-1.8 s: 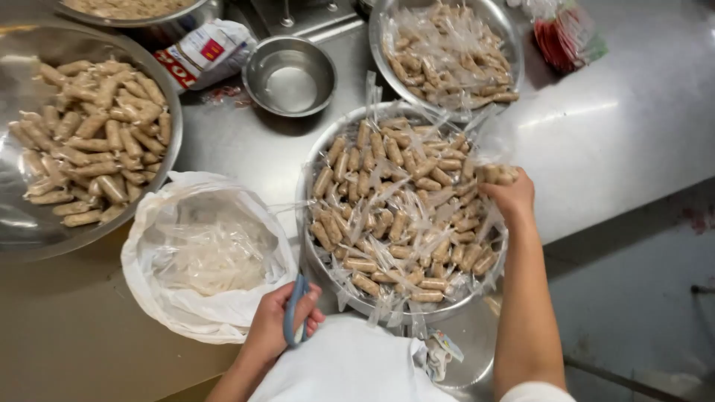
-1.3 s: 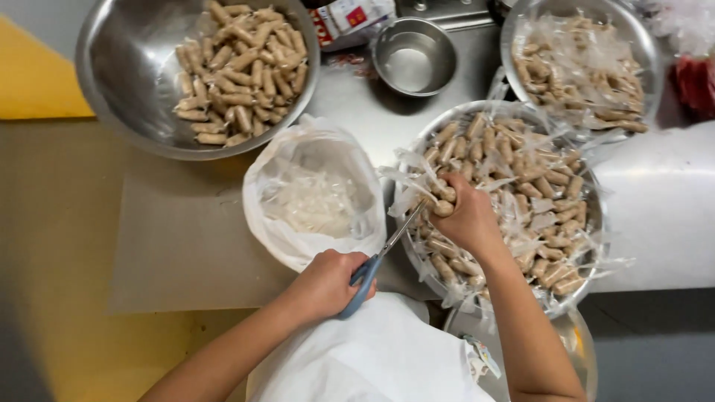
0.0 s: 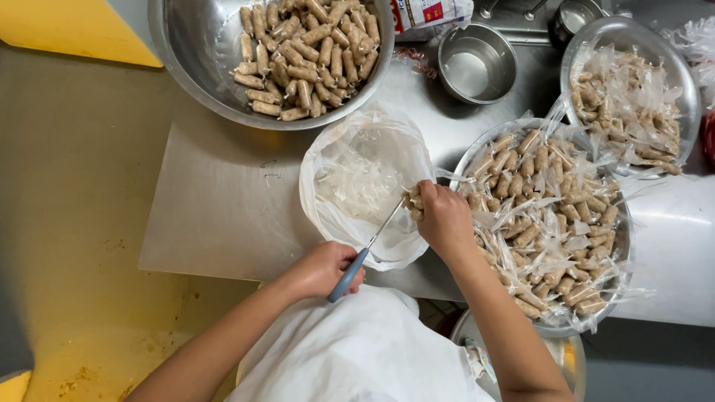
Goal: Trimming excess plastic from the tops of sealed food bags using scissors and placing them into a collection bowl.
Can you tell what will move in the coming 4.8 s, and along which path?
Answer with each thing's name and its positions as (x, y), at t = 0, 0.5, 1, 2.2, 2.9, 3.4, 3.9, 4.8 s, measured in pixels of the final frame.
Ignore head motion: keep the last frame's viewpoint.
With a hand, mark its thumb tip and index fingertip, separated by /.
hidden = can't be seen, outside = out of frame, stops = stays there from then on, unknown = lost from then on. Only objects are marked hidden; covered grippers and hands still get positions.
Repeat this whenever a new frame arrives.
blue-handled scissors: (364, 252) (368, 253) (359, 250) (398, 259) (396, 252) (393, 245) stops
bunch of small plastic-wrapped food rolls: (416, 201) (434, 193) (408, 210) (462, 165) (454, 175) (447, 182) stops
left hand: (364, 281)/(359, 279) (365, 280)/(356, 271) (359, 277)/(357, 275) (407, 285)/(405, 289) (404, 275)/(400, 283) (398, 264)/(403, 274) (398, 268)/(403, 279) (394, 274)/(397, 281)
right hand: (426, 206)/(424, 194) (429, 204)/(438, 181) (415, 215)/(415, 201) (457, 161)/(455, 155) (445, 170)/(446, 161) (441, 181)/(441, 168) (441, 184)/(441, 171) (449, 180)/(447, 171)

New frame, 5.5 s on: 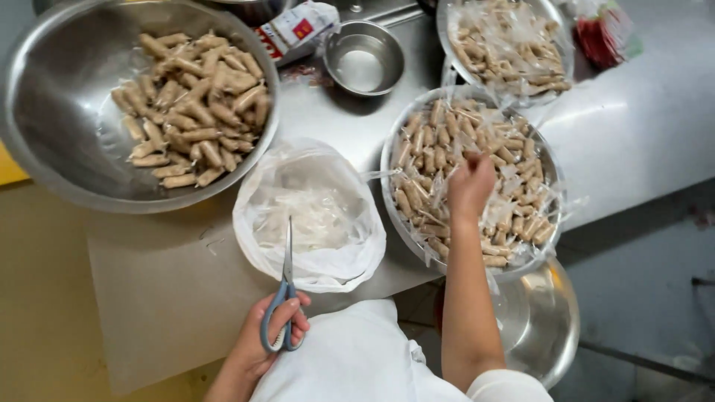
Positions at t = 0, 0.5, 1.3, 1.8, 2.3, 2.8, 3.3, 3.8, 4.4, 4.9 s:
blue-handled scissors: (286, 286) (361, 261) (410, 254) (425, 252) (416, 254) (409, 252) (384, 260) (349, 271) (329, 292) (324, 292)
bunch of small plastic-wrapped food rolls: hidden (548, 197) (562, 214) (539, 226) (543, 208) (541, 198) (512, 129) (385, 194) (348, 226) (341, 241)
left hand: (298, 300)/(307, 305) (370, 276)/(376, 285) (421, 266)/(424, 274) (436, 266)/(437, 274) (429, 266)/(428, 274) (422, 263)/(424, 270) (398, 272)/(398, 272) (358, 299)/(345, 289) (334, 324)/(318, 321) (327, 325)/(319, 323)
right hand: (467, 166)/(465, 159) (544, 206)/(554, 192) (556, 221)/(559, 225) (523, 225)/(528, 220) (533, 215)/(539, 203) (540, 207)/(537, 199) (496, 136)/(506, 129) (382, 225)/(376, 185) (360, 247)/(336, 189) (359, 266)/(326, 193)

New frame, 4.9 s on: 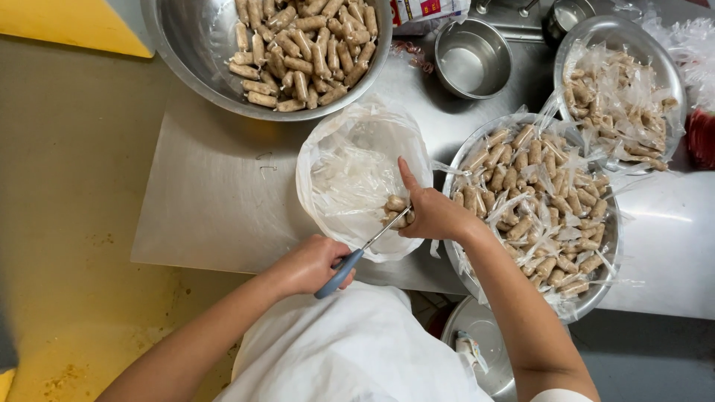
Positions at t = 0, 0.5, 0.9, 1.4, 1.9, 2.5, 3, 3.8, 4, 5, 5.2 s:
blue-handled scissors: (360, 252) (355, 254) (345, 243) (346, 248) (341, 236) (390, 255) (390, 243) (386, 246) (384, 245) (359, 243) (353, 247)
bunch of small plastic-wrapped food rolls: (395, 211) (394, 209) (399, 206) (411, 200) (436, 176) (456, 170) (439, 182) (434, 188) (435, 186) (424, 191) (429, 106)
left hand: (351, 283)/(343, 278) (349, 285)/(341, 286) (342, 274)/(340, 273) (345, 279)/(339, 279) (345, 262)/(344, 262) (400, 281)/(394, 285) (397, 269)/(393, 273) (393, 267)/(391, 277) (391, 267)/(389, 277) (367, 258)/(370, 268) (361, 263)/(363, 277)
right hand: (403, 242)/(401, 161) (403, 233)/(400, 165) (411, 223)/(397, 199) (414, 221)/(411, 199) (426, 202)/(444, 200) (461, 161)/(459, 146) (441, 171)/(434, 162) (437, 177)/(427, 169) (441, 177)/(432, 168) (423, 181)/(423, 177) (438, 108)/(436, 94)

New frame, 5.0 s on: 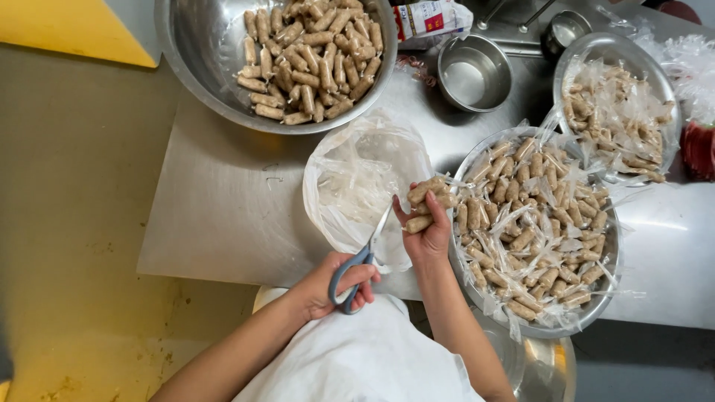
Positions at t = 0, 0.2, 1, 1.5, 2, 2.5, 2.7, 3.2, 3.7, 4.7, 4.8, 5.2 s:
blue-handled scissors: (366, 254) (361, 257) (415, 255) (449, 250) (455, 247) (472, 248) (473, 258) (416, 251) (368, 264) (358, 259) stops
bunch of small plastic-wrapped food rolls: (429, 202) (436, 121) hidden hidden hidden hidden hidden hidden hidden hidden hidden hidden
bunch of small plastic-wrapped food rolls: hidden hidden (611, 258) (590, 250) (633, 205) (594, 210) (625, 210) (491, 204) (419, 216) (409, 212) stops
left hand: (374, 269)/(377, 278) (369, 274)/(370, 288) (421, 272)/(420, 282) (458, 266)/(455, 275) (465, 264)/(461, 271) (483, 264)/(477, 269) (483, 273)/(480, 270) (418, 279)/(406, 266) (370, 295)/(354, 288) (355, 286)/(353, 287) (355, 288)/(351, 287) (364, 282)/(361, 287)
right hand: (429, 192)/(428, 188) (445, 124)/(442, 109) (609, 261)/(615, 255) (586, 262)/(594, 258) (620, 213)/(634, 209) (580, 218)/(591, 203) (615, 215)/(637, 205) (479, 222)/(488, 200) (415, 236)/(418, 209) (415, 225)/(416, 209) (414, 224)/(417, 208) (416, 217)/(416, 202)

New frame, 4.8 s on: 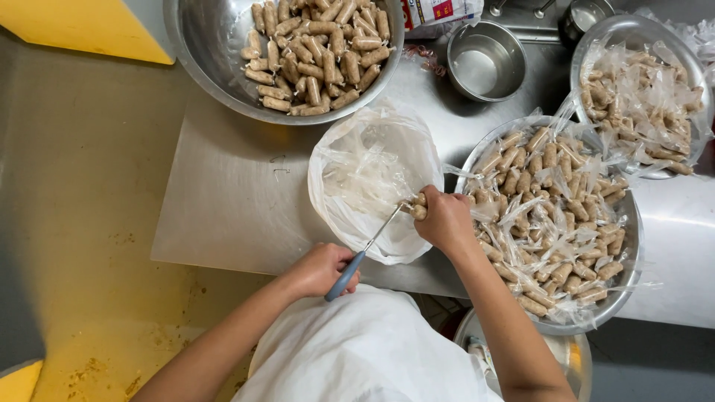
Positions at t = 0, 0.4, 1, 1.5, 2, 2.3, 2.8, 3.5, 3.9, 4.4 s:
blue-handled scissors: (362, 255) (366, 252) (388, 251) (404, 251) (402, 255) (402, 257) (397, 262) (402, 248) (398, 243) (392, 246)
bunch of small plastic-wrapped food rolls: (416, 207) (413, 207) (467, 172) (465, 176) (463, 184) (462, 187) (463, 185) (461, 188) (454, 192) (445, 196)
left hand: (358, 282)/(354, 281) (367, 276)/(364, 281) (395, 279)/(395, 280) (411, 271)/(406, 285) (406, 277)/(407, 290) (406, 279)/(409, 288) (402, 287)/(405, 295) (409, 274)/(409, 284) (405, 266)/(407, 275) (399, 269)/(401, 279)
right hand: (421, 218)/(424, 202) (423, 211)/(423, 196) (463, 168)/(462, 155) (464, 172)/(469, 155) (459, 184)/(472, 169) (457, 182)/(469, 169) (461, 180)/(464, 169) (466, 180)/(462, 170) (460, 184)/(453, 175) (435, 188)/(439, 177)

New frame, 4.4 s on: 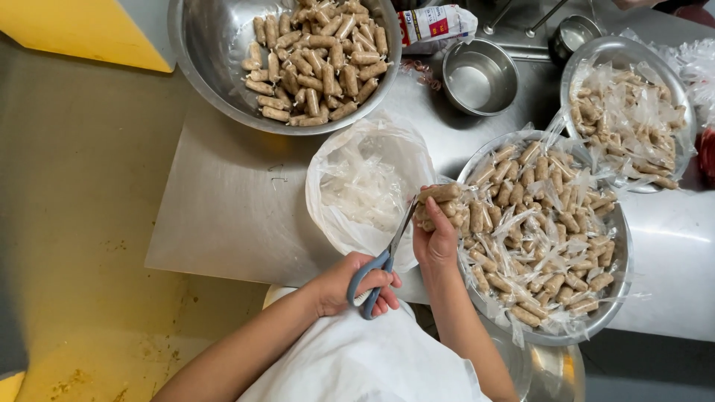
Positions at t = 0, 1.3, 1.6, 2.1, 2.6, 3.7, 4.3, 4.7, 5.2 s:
blue-handled scissors: (389, 255) (397, 242) (425, 237) (454, 237) (450, 243) (382, 254) (365, 259) (360, 256) (382, 244)
bunch of small plastic-wrapped food rolls: hidden (574, 219) (594, 197) (689, 226) (635, 232) (443, 213) (436, 218) (424, 224) (459, 182)
left hand: (395, 278)/(397, 287) (404, 257)/(404, 268) (434, 252)/(430, 262) (462, 253)/(458, 261) (459, 261)/(455, 264) (373, 283)/(367, 279) (357, 288)/(350, 288) (353, 282)/(347, 281) (387, 276)/(388, 275)
right hand: (431, 198)/(435, 187) (565, 231)/(580, 220) (578, 204)/(573, 202) (666, 233)/(674, 236) (619, 229)/(629, 239) (425, 235)/(434, 208) (429, 232)/(428, 204) (429, 236)/(420, 214) (464, 178)/(461, 168)

